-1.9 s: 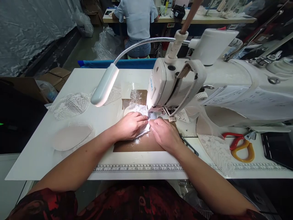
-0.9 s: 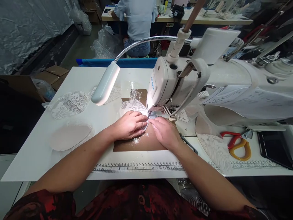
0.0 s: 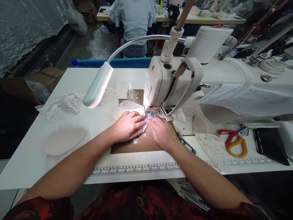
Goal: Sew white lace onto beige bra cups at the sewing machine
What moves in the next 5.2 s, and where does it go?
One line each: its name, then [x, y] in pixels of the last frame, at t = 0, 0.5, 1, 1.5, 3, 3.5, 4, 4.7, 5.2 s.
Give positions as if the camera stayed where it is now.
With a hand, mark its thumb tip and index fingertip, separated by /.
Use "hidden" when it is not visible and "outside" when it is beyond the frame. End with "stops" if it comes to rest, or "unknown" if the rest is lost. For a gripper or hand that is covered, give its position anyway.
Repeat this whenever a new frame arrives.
beige bra cup with white lace: [131, 114] [131, 114] [131, 114] [136, 133] [139, 150] [140, 148] stops
black thread snips: [186, 144] [186, 144] [186, 144] [186, 144] [160, 132] [163, 135] [151, 133] [150, 133] [158, 136]
left hand: [144, 130]/[147, 124] [143, 129]/[146, 125] [143, 128]/[145, 123] [141, 128]/[138, 126] [143, 132]/[144, 133] [144, 130]/[144, 132] [145, 130]/[148, 129] [146, 132]/[144, 135] [143, 132]/[144, 132]
right hand: [153, 126]/[146, 121] [153, 126]/[147, 121] [152, 129]/[145, 125] [152, 129]/[147, 129] [152, 132]/[151, 138] [161, 139]/[155, 124] [152, 136]/[149, 125] [152, 136]/[147, 126] [153, 136]/[152, 121]

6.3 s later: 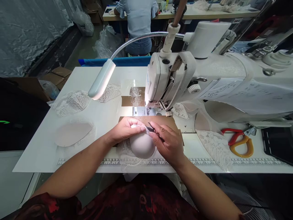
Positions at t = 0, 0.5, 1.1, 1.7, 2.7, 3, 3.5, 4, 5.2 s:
beige bra cup with white lace: [142, 144] [143, 148] [141, 149] [140, 151] [144, 146] [136, 134] [141, 132] [134, 117] [133, 112]
black thread snips: [152, 129] [155, 132] [163, 130] [164, 129] [160, 130] [169, 118] [181, 126] stops
left hand: [146, 128]/[146, 130] [148, 128]/[148, 136] [147, 130]/[147, 133] [146, 133]/[143, 135] [143, 139]/[147, 133] [131, 125]/[134, 126] [143, 132]/[146, 128] [143, 121]/[148, 116] [143, 128]/[148, 124]
right hand: [152, 132]/[150, 122] [150, 132]/[148, 130] [153, 131]/[153, 126] [158, 127]/[156, 129] [154, 129]/[152, 123] [168, 127]/[167, 120] [154, 130]/[150, 130] [158, 125]/[149, 121] [157, 125]/[148, 122]

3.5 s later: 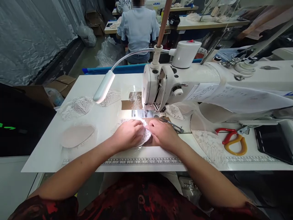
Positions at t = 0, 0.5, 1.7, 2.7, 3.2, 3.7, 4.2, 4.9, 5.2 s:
beige bra cup with white lace: [139, 133] [134, 118] [132, 114] [132, 112] [132, 112] stops
left hand: [141, 133]/[144, 129] [141, 123]/[146, 118] [142, 129]/[146, 126] [142, 128]/[145, 125] [142, 128]/[146, 122] [142, 127]/[147, 124] [143, 122]/[141, 123] [143, 119]/[141, 121] [144, 121]/[144, 120]
right hand: [152, 131]/[148, 131] [155, 126]/[147, 123] [154, 126]/[147, 124] [153, 127]/[146, 125] [155, 126]/[148, 124] [153, 123]/[146, 118] [153, 126]/[146, 123] [155, 125]/[147, 121] [156, 125]/[148, 123]

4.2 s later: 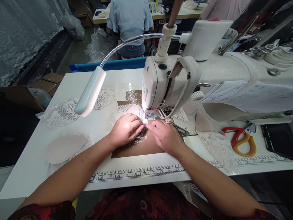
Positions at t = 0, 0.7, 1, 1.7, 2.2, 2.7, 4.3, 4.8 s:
beige bra cup with white lace: [130, 114] [131, 114] [131, 113] [130, 113] [129, 111] [129, 111] [121, 109] [121, 109]
beige bra cup with white lace: [66, 149] [66, 149] [66, 149] [66, 149] [66, 149] [66, 149] hidden [81, 158]
left hand: [144, 127]/[141, 127] [143, 122]/[141, 125] [144, 125]/[144, 124] [145, 129]/[144, 125] [145, 125]/[143, 121] [145, 126]/[143, 121] unknown

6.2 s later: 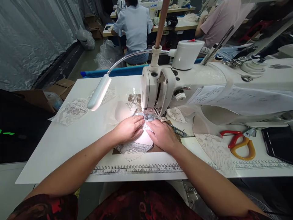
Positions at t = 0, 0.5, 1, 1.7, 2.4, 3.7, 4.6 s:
beige bra cup with white lace: [138, 139] [137, 134] [136, 134] [133, 130] [133, 129] [133, 127] [134, 125]
left hand: [143, 129]/[146, 121] [141, 128]/[145, 123] [144, 136]/[147, 128] [140, 129]/[145, 123] [142, 132]/[148, 126] [140, 131]/[148, 125] [141, 126]/[147, 123]

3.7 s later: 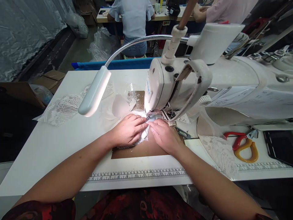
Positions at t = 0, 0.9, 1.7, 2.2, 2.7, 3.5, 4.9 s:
beige bra cup with white lace: [134, 129] [135, 126] [133, 121] [133, 119] [132, 119] [131, 119] [135, 128]
left hand: [142, 132]/[150, 126] [143, 128]/[149, 124] [142, 133]/[146, 124] [143, 132]/[148, 124] [145, 131]/[147, 120] [144, 131]/[148, 124] [144, 134]/[144, 130]
right hand: [153, 128]/[147, 123] [154, 128]/[148, 127] [154, 128]/[148, 124] [156, 129]/[148, 125] [156, 129]/[149, 125] [158, 135]/[149, 133] [156, 141]/[149, 139]

